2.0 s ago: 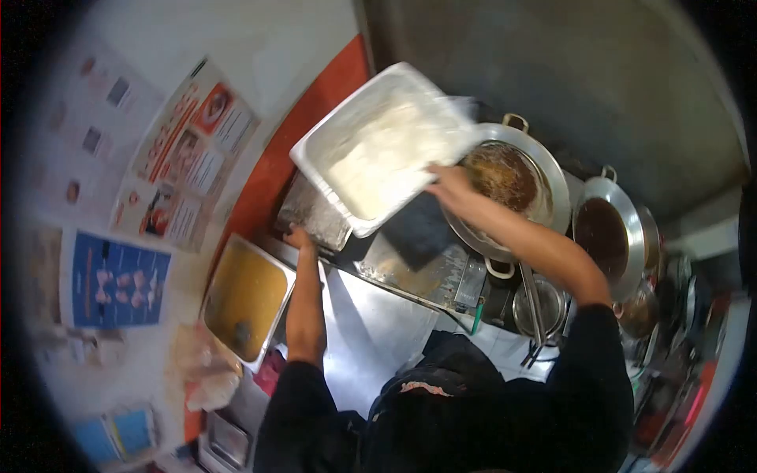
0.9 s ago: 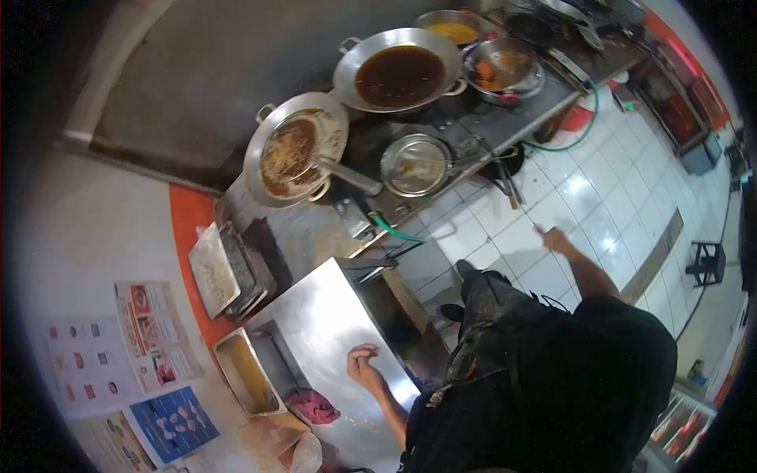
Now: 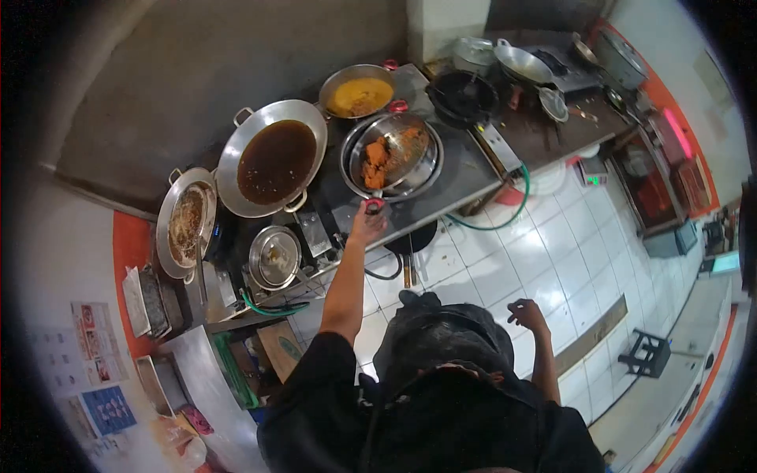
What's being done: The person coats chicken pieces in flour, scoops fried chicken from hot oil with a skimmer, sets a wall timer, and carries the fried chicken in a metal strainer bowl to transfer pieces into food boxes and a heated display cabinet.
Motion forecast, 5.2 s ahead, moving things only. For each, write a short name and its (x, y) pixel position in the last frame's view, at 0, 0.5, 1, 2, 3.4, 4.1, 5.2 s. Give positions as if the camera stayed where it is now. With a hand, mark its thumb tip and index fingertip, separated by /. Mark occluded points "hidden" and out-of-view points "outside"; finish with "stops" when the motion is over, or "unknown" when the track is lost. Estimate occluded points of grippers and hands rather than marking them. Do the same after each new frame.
red-handled steel strainer nested in a bowl: (393, 156) (390, 157) (426, 206) (607, 295) (720, 226) (725, 196) (703, 119)
left hand: (366, 204)/(375, 209) (382, 204)/(374, 200) (459, 263)/(443, 262) (610, 199)/(616, 213) (715, 200)/(714, 197) (722, 185)/(721, 181) (707, 120)/(704, 115)
right hand: (509, 305)/(510, 311) (434, 110)/(435, 116) (406, 149)/(405, 162) (596, 382)/(589, 373) (731, 253)/(727, 250) (735, 209)/(732, 208) (709, 120)/(707, 120)

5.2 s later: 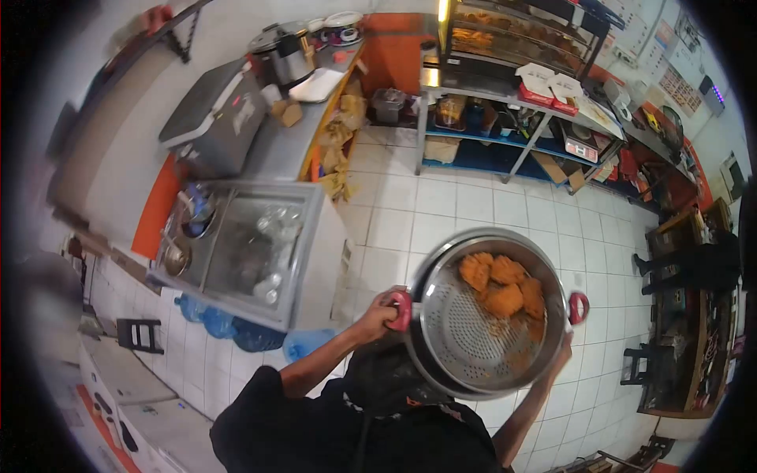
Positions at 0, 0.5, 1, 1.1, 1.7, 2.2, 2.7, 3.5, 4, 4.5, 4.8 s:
red-handled steel strainer nested in a bowl: (490, 315) (497, 147) (483, 99) (483, 94) (510, 82) (499, 90) stops
clear plastic glove: hidden hidden hidden hidden (579, 98) (596, 82) (564, 73) (538, 68) (555, 66) (571, 67) (545, 53)
sliding glass cabinet door: (550, 45) (550, 45) (550, 45) (550, 45) (550, 45) (550, 45) (550, 45) (550, 45) (550, 45) (556, 52) (525, 36)
left hand: (395, 320)/(412, 297) (444, 125)/(449, 121) (443, 89)/(446, 88) (442, 87)/(444, 87) (492, 67)/(489, 67) (475, 73)/(478, 74) (475, 69)/(463, 67) (529, 53)/(530, 54) (541, 78)/(543, 80) (519, 56)/(518, 58) (471, 51)/(469, 52)
right hand: (567, 332)/(555, 327) (558, 140)/(552, 144) (527, 89)/(527, 95) (528, 85)/(527, 90) (588, 94)/(590, 100) (605, 85)/(604, 86) (575, 70)/(575, 73) (535, 65)/(529, 65) (543, 57)/(545, 50) (570, 63)/(573, 66) (544, 52)/(541, 55)

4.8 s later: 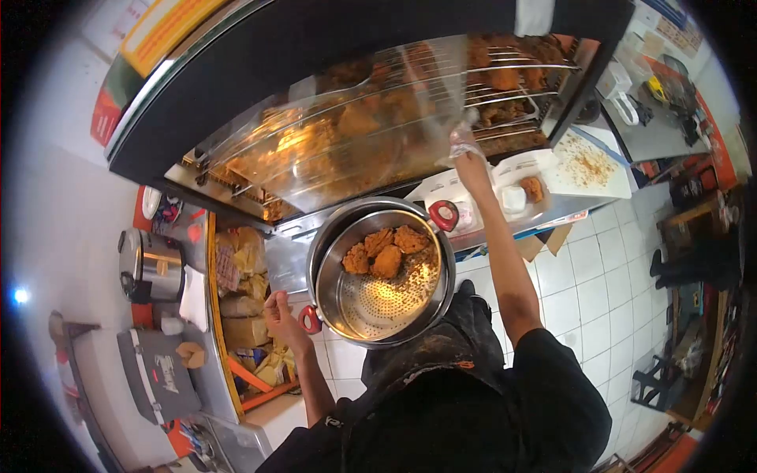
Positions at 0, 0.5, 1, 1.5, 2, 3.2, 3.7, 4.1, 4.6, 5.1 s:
clear plastic glove: (464, 142) (398, 158) (460, 134) (432, 140) (521, 120) (495, 197) (414, 235) (407, 237) (425, 241) (381, 263)
sliding glass cabinet door: (402, 112) (339, 138) (343, 143) stops
small metal tray of fried chicken: (503, 114) (503, 114) (503, 114) (503, 114) (493, 119) (426, 127) stops
left hand: (282, 295)/(283, 293) (290, 330)/(304, 318) (302, 332)/(323, 320) (326, 337)/(335, 328) unknown
right hand: (461, 145)/(458, 144) (389, 171)/(395, 181) (457, 117)/(454, 113) (423, 129)/(418, 129) (514, 115)/(522, 122) (515, 176)/(486, 167) (417, 233)/(399, 221) (407, 232)/(389, 222) (439, 229)/(414, 218) (397, 286)/(391, 277)

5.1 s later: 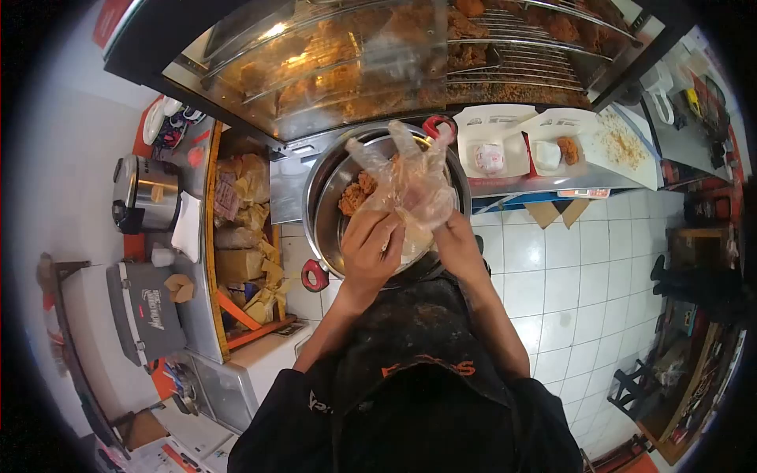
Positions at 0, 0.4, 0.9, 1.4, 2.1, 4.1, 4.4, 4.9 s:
clear plastic glove: (410, 183) (409, 194) (445, 178) (476, 168) (496, 63) (518, 88) (419, 173) (384, 190)
rounded fried chicken piece: (390, 194) (390, 194) (390, 194) (390, 194) (390, 194) (390, 194) (390, 194) (374, 199)
left hand: (401, 228)/(399, 218) (410, 250)/(419, 236) (436, 235)/(446, 226) (472, 233)/(466, 226) (313, 269)/(323, 279) (315, 275)/(317, 264) (321, 279)/(324, 268) (327, 287)/(327, 275)
right hand: (425, 215)/(418, 204) (406, 227)/(393, 188) (413, 196)/(415, 153) (464, 187)/(452, 170) (482, 69)/(480, 57) (503, 79)/(499, 71) (398, 173)/(390, 164) (388, 217)/(380, 194)

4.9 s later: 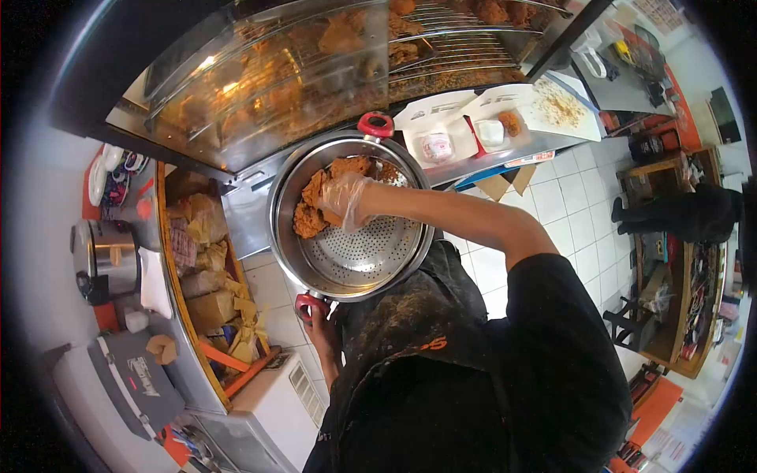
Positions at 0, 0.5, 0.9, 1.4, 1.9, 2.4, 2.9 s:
clear plastic glove: (345, 199) (483, 130) (466, 133) (405, 144) (367, 178) (501, 58) (324, 187)
rounded fried chicken piece: (336, 210) (462, 124) (449, 130) (453, 137) stops
craggy fried chicken piece: (350, 167) (350, 167) (350, 167) (350, 167) (345, 193) (482, 51) hidden
right hand: (355, 224)/(342, 203) (462, 105)/(449, 119) (450, 111)/(441, 125) (388, 157)/(381, 143) (357, 193)/(349, 188) (483, 50)/(483, 39) (314, 204)/(312, 193)

